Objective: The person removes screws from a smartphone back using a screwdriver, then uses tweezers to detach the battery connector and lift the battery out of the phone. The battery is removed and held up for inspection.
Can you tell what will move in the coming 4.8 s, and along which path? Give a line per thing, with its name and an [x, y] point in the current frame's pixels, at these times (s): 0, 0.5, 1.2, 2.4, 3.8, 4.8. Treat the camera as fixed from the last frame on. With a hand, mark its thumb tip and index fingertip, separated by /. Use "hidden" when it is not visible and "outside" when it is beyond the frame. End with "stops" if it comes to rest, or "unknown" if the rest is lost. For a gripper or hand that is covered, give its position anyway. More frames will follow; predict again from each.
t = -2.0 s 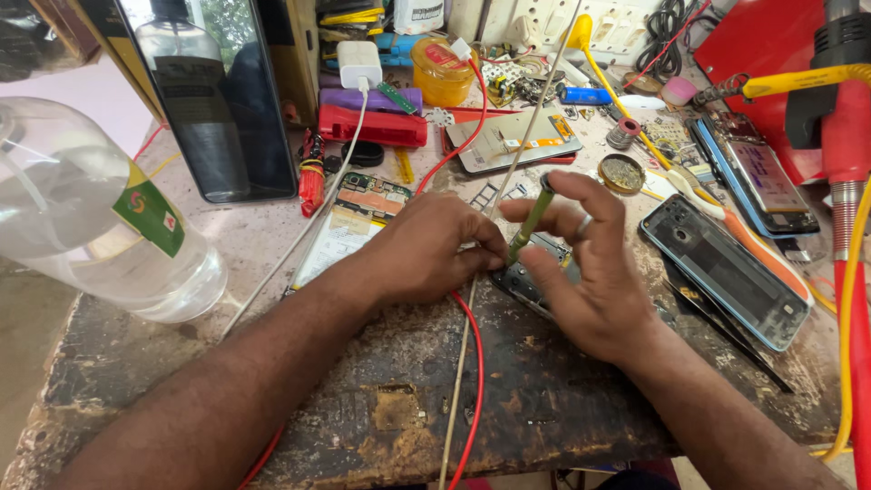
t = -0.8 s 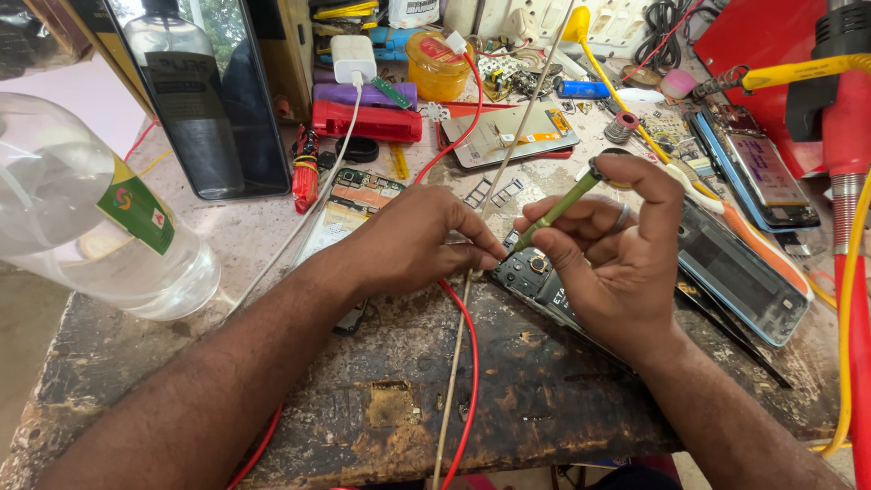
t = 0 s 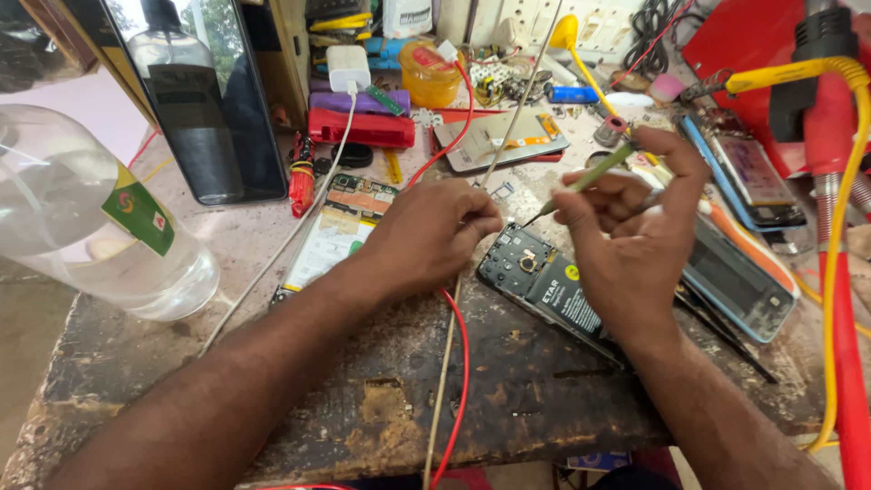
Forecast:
green precision screwdriver: [584, 181] [640, 169] [547, 196] [547, 199] [564, 201] [536, 210]
left hand: [498, 224]/[492, 221] [528, 222]/[536, 231] [469, 266]/[482, 250] [487, 302]/[496, 257] [497, 268]/[491, 258] [512, 231]/[506, 222]
right hand: [561, 192]/[636, 145] [612, 177]/[702, 136] [525, 225]/[572, 160] [521, 233]/[570, 161] [546, 224]/[615, 154] [508, 243]/[563, 174]

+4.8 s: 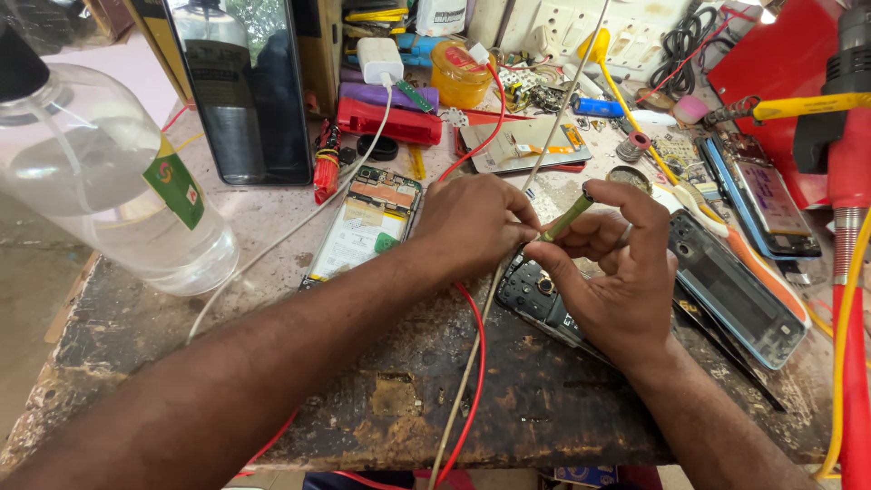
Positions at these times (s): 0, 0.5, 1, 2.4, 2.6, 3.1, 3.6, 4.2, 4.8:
green precision screwdriver: [565, 220] [565, 226] [558, 226] [552, 235] [556, 230] [563, 234] [635, 197] [649, 194] [582, 216]
opened black smartphone with ETAR battery: [568, 312] [568, 312] [561, 305] [572, 302] [571, 304] [576, 309] [583, 319] stops
left hand: [535, 239]/[530, 230] [535, 244]/[544, 228] [506, 326]/[516, 235] [513, 319]/[514, 266] [513, 319]/[516, 266] [515, 303]/[515, 273] [531, 253]/[523, 246] [568, 245]/[574, 231] [519, 279]/[521, 246]
right hand: [533, 251]/[596, 186] [521, 257]/[595, 196] [522, 256]/[592, 195] [549, 246]/[583, 193] [545, 247]/[591, 191] [552, 250]/[602, 197] [610, 207]/[695, 168] [624, 197]/[705, 161] [569, 231]/[620, 174]

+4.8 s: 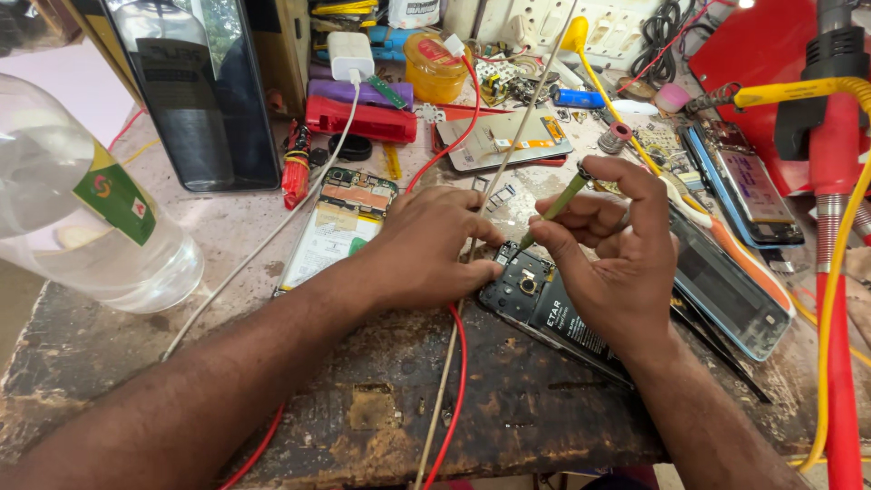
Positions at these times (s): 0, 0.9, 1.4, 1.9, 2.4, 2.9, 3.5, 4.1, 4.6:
green precision screwdriver: [553, 211] [535, 216] [542, 210] [533, 212] [546, 207] [565, 200] [622, 175] [564, 197] [549, 190]
left hand: [493, 277]/[495, 242] [499, 273]/[510, 244] [501, 273]/[505, 248] [499, 273]/[503, 245] [504, 271]/[508, 246] [514, 263]/[507, 251] [550, 225]/[546, 213] [503, 246]/[509, 237] [510, 249]/[513, 237]
right hand: [540, 226]/[590, 167] [535, 244]/[566, 181] [525, 252]/[576, 180] [517, 253]/[560, 182] [517, 252]/[578, 174] [547, 226]/[613, 158] [590, 187]/[677, 140] [543, 213]/[602, 152] [542, 217]/[580, 143]

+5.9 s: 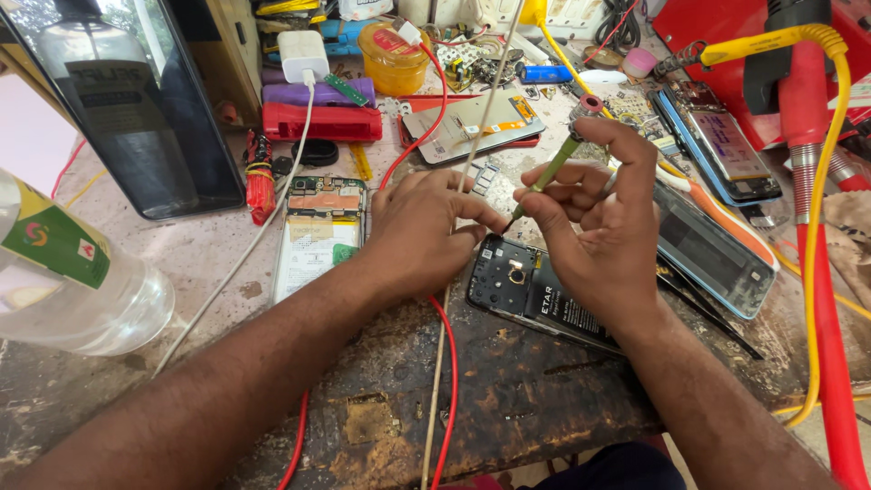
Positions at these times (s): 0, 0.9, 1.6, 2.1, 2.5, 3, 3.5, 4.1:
green precision screwdriver: [546, 176] [535, 188] [509, 201] [511, 196] [508, 206] [513, 203] [520, 197] [599, 158]
left hand: [484, 238]/[500, 231] [479, 230]/[491, 215] [488, 284]/[486, 228] [485, 284]/[484, 234] [483, 288]/[478, 249] [485, 288]/[479, 247] [483, 288]/[480, 246] [505, 233]/[500, 229]
right hand: [527, 198]/[583, 130] [513, 213]/[571, 143] [489, 227]/[529, 158] [502, 225]/[535, 147] [497, 225]/[528, 160] [510, 225]/[543, 158] [505, 220]/[551, 150] [565, 172]/[656, 123]

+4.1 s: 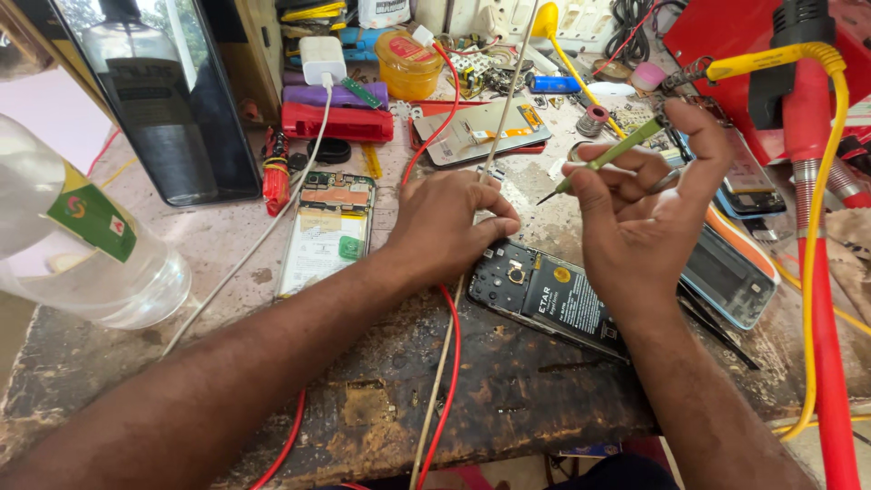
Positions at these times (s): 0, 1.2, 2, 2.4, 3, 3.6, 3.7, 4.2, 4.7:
green precision screwdriver: [606, 157] [688, 242] [679, 247] [667, 248] [675, 249] [688, 249] [710, 248] [681, 224] [674, 195]
left hand: [512, 229]/[508, 225] [519, 351]/[538, 251] [518, 343]/[537, 256] stops
right hand: [572, 170]/[661, 123] [658, 256]/[753, 206] [637, 261]/[736, 208] [658, 257]/[716, 202] [648, 276]/[735, 215] [661, 265]/[752, 214] [676, 265]/[778, 221] [643, 236]/[694, 175] [647, 193]/[658, 197]

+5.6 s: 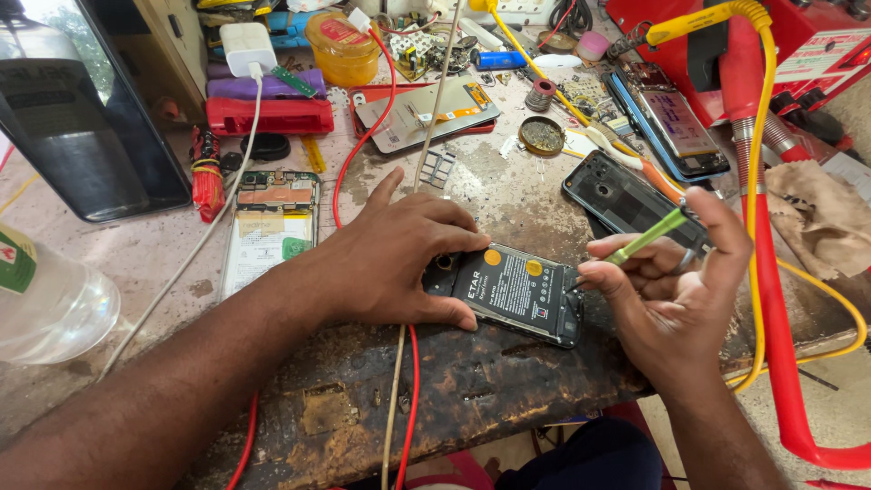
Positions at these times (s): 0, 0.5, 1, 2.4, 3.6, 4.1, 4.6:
green precision screwdriver: [633, 246] [628, 250] [609, 250] [626, 228] [646, 173] [651, 228] [619, 213]
right hand: [592, 267]/[686, 196] [585, 270]/[680, 202] [589, 282]/[643, 215] [599, 247]/[677, 167] [608, 201]/[716, 123] [615, 245]/[714, 182] [585, 233]/[664, 163]

